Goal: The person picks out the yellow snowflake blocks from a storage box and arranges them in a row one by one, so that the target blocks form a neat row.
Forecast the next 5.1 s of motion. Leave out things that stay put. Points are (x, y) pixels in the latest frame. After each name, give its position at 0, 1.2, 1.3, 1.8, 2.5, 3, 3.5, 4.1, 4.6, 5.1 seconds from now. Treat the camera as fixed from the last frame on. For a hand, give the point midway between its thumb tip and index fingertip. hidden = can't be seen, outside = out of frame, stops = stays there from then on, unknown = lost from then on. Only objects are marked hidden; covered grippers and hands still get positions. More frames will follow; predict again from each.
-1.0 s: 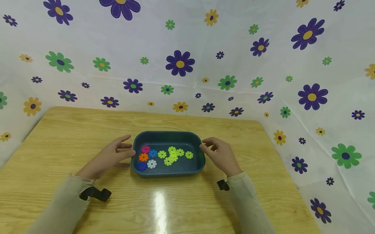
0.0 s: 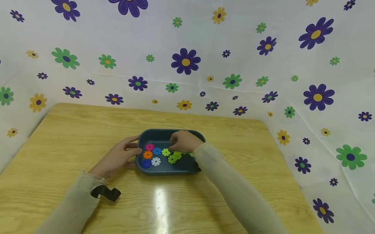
yellow snowflake block: (166, 152) (162, 154) (162, 154) (162, 153) (196, 138) (216, 147) stops
right hand: (171, 146) (165, 153) (165, 153) (166, 153) (198, 135) (218, 144) (219, 146) (216, 142) (193, 145) (176, 155)

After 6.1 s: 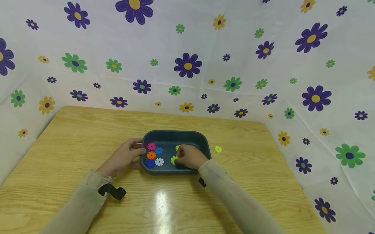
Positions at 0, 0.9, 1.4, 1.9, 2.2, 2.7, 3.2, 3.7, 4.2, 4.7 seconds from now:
yellow snowflake block: (175, 160) (181, 150) (215, 145) (227, 149) stops
right hand: (178, 158) (186, 148) (218, 144) (229, 147) (228, 148) (228, 147) (227, 148) (228, 147) (216, 142) (191, 147)

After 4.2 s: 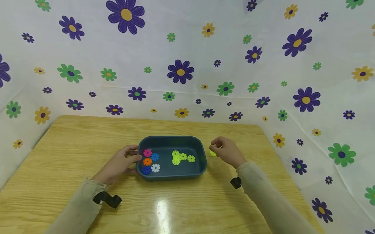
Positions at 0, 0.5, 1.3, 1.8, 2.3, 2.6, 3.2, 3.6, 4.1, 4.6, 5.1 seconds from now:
yellow snowflake block: (177, 159) (177, 159) (176, 158) (177, 158) (175, 159) (176, 158) (198, 143) (223, 147) (228, 151) stops
right hand: (211, 145) (186, 151) (178, 157) (178, 157) (178, 158) (178, 156) (200, 142) (225, 144) (230, 149) stops

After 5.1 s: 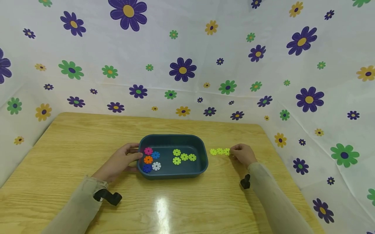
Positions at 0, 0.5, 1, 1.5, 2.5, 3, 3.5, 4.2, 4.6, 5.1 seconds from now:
right hand: (230, 149) (229, 150) (229, 150) (227, 148) (201, 148) (183, 154) (178, 158) stops

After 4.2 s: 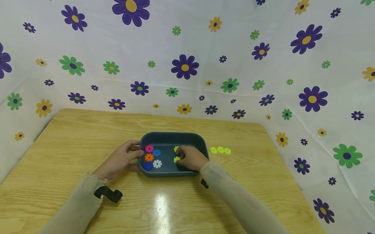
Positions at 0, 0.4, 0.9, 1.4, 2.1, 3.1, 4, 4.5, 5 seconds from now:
yellow snowflake block: (177, 160) (177, 159) (176, 159) (185, 150) (212, 145) (234, 148) (235, 150) stops
right hand: (177, 158) (179, 159) (178, 156) (187, 147) (214, 143) (235, 146) (236, 149) (236, 150) (235, 147)

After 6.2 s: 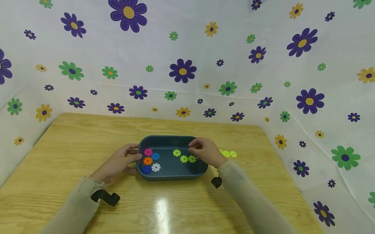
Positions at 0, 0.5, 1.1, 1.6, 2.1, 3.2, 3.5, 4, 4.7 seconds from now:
yellow snowflake block: (177, 153) (177, 153) (176, 153) (175, 155) (173, 156) (211, 143) (228, 147) (240, 151) (239, 153)
right hand: (190, 148) (182, 150) (178, 152) (178, 155) (178, 155) (214, 141) (230, 144) (242, 149) (242, 152)

